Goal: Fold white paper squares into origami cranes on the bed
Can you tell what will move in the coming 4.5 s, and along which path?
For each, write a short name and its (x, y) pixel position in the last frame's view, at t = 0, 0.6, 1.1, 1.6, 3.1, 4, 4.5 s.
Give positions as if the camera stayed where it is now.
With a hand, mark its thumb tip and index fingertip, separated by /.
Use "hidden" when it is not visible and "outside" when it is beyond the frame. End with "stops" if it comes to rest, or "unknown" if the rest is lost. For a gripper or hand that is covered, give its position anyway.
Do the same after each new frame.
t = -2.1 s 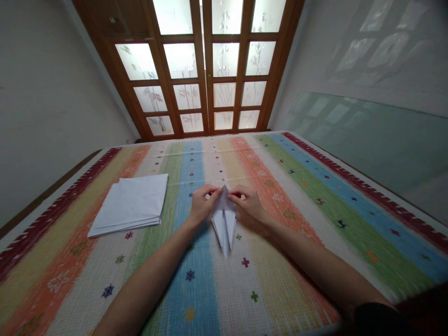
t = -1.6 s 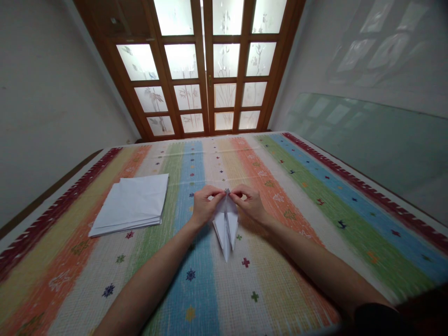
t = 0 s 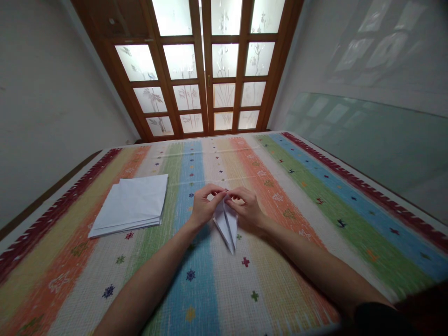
partly folded white paper crane: (226, 222) (226, 228) (227, 222) (226, 224) (222, 214) (224, 211) (225, 207)
left hand: (226, 191)/(226, 195) (222, 216)/(230, 213) (224, 234)/(228, 211) (224, 236)/(226, 210) (225, 226)/(220, 207) (224, 230)/(216, 200) (218, 219)/(214, 198)
right hand: (227, 200)/(225, 199) (232, 221)/(224, 219) (235, 248)/(224, 242) (233, 260)/(230, 254) (230, 247)/(228, 210) (237, 222)/(234, 199) (241, 208)/(237, 201)

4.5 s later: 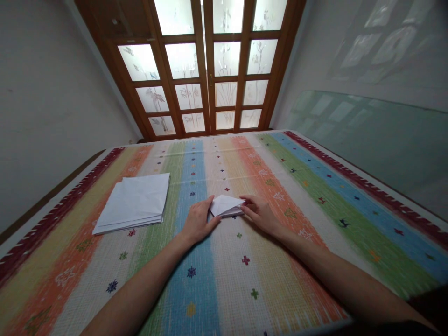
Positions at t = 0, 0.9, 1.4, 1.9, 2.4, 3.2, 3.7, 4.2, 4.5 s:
partly folded white paper crane: (226, 205) (221, 207) (221, 199) (216, 206) (214, 221) (219, 207) (218, 198) (219, 204) (218, 203)
left hand: (219, 217)/(215, 196) (210, 205)/(212, 207) (214, 204)/(215, 200) (214, 205)/(213, 205) (209, 200)/(209, 208) (217, 205)/(214, 218) (213, 204)/(211, 193) (211, 208)/(214, 206) (208, 211)/(213, 210)
right hand: (242, 207)/(238, 200) (240, 214)/(236, 201) (229, 215)/(228, 192) (222, 206)/(223, 199) (218, 219)/(217, 216) (222, 209)/(228, 212) (225, 208)/(229, 197) (228, 206)/(226, 208) (229, 208)/(223, 210)

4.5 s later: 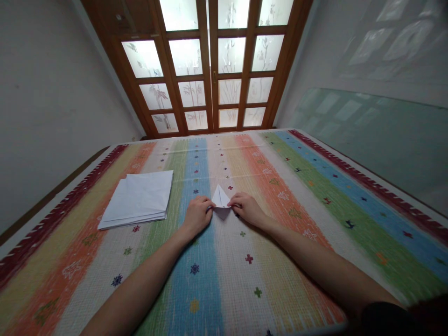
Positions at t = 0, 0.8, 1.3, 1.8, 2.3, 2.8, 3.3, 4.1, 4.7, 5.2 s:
partly folded white paper crane: (221, 202) (221, 209) (222, 204) (225, 208) (224, 217) (224, 216) (223, 215) (224, 217) (226, 216) (229, 212)
left hand: (211, 209)/(216, 208) (212, 207)/(208, 198) (218, 209)/(214, 194) (209, 201)/(214, 200) (212, 214)/(216, 216) (218, 229)/(218, 219) (216, 209)/(213, 212) (217, 214)/(224, 210) (212, 216)/(220, 211) (220, 217)/(219, 217)
right hand: (233, 206)/(226, 208) (226, 211)/(224, 196) (231, 205)/(224, 198) (237, 199)/(231, 203) (235, 217)/(229, 220) (236, 222)/(228, 219) (229, 208)/(233, 212) (233, 214)/(230, 218) (233, 209)/(233, 208) (233, 207)/(230, 199)

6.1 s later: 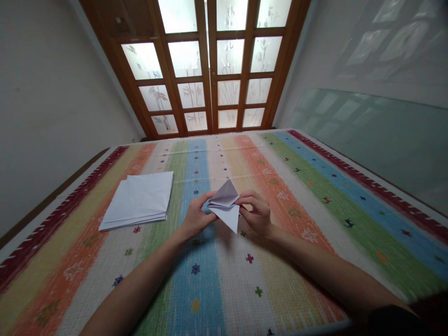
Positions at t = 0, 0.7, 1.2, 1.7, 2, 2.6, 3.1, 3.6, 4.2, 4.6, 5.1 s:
partly folded white paper crane: (226, 204) (220, 203) (221, 216) (228, 205) (226, 208) (224, 206) stops
left hand: (221, 211)/(221, 195) (218, 203)/(218, 204) (215, 201)/(213, 208) (221, 214)/(221, 204) (222, 219)/(221, 217) (219, 213)/(218, 215) (221, 214)/(220, 216) (223, 215)/(219, 218) (221, 210)/(218, 214) (221, 209)/(219, 213) (237, 237)/(233, 224)
right hand: (238, 203)/(236, 205) (230, 208)/(237, 190) (231, 202)/(232, 190) (241, 195)/(242, 198) (232, 214)/(230, 209) (228, 211)/(232, 213) (228, 216)/(231, 214) (229, 214)/(232, 215) (228, 208)/(232, 211) stops

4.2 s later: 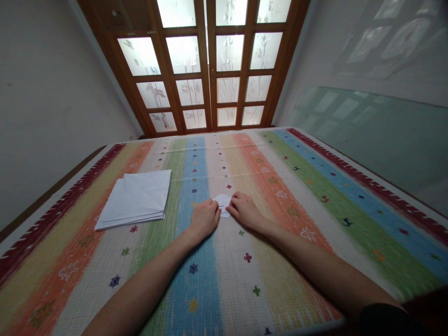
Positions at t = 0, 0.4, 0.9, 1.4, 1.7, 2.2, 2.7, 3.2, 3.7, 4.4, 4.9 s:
left hand: (219, 209)/(216, 212) (220, 208)/(217, 211) (235, 236)/(232, 223) (237, 242)/(234, 219) (238, 245)/(236, 219) (235, 233)/(231, 220) (230, 228)/(230, 218) (218, 214)/(216, 214) (212, 211)/(211, 213) (213, 212)/(216, 210) (236, 234)/(227, 215)
right hand: (227, 207)/(231, 210) (226, 207)/(231, 210) (227, 207)/(232, 209) (234, 206)/(235, 199) (226, 198)/(222, 193) (227, 201)/(226, 204) (228, 200)/(225, 201) (224, 210)/(223, 204) (223, 211)/(227, 213) (224, 206)/(229, 206) (229, 206)/(230, 199)

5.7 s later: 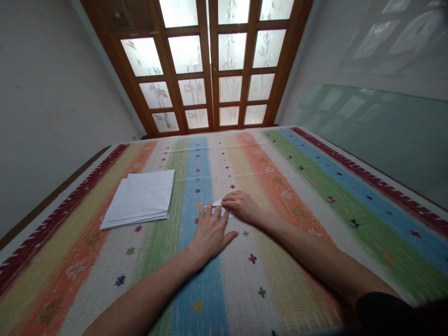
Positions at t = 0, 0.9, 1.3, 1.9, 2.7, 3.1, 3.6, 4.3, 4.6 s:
left hand: (237, 233)/(230, 213) (233, 233)/(227, 210) (233, 233)/(228, 211) (221, 212)/(221, 207) (218, 207)/(214, 210) (218, 210)/(216, 211) (221, 211)/(219, 213) (219, 207)/(215, 210) (217, 206)/(214, 210)
right hand: (225, 208)/(220, 208) (233, 198)/(233, 202) (231, 203)/(231, 200) (234, 206)/(235, 210) (232, 207)/(235, 212) (236, 210)/(234, 211) (231, 214)/(235, 214) (232, 205)/(235, 209) (231, 205)/(234, 209)

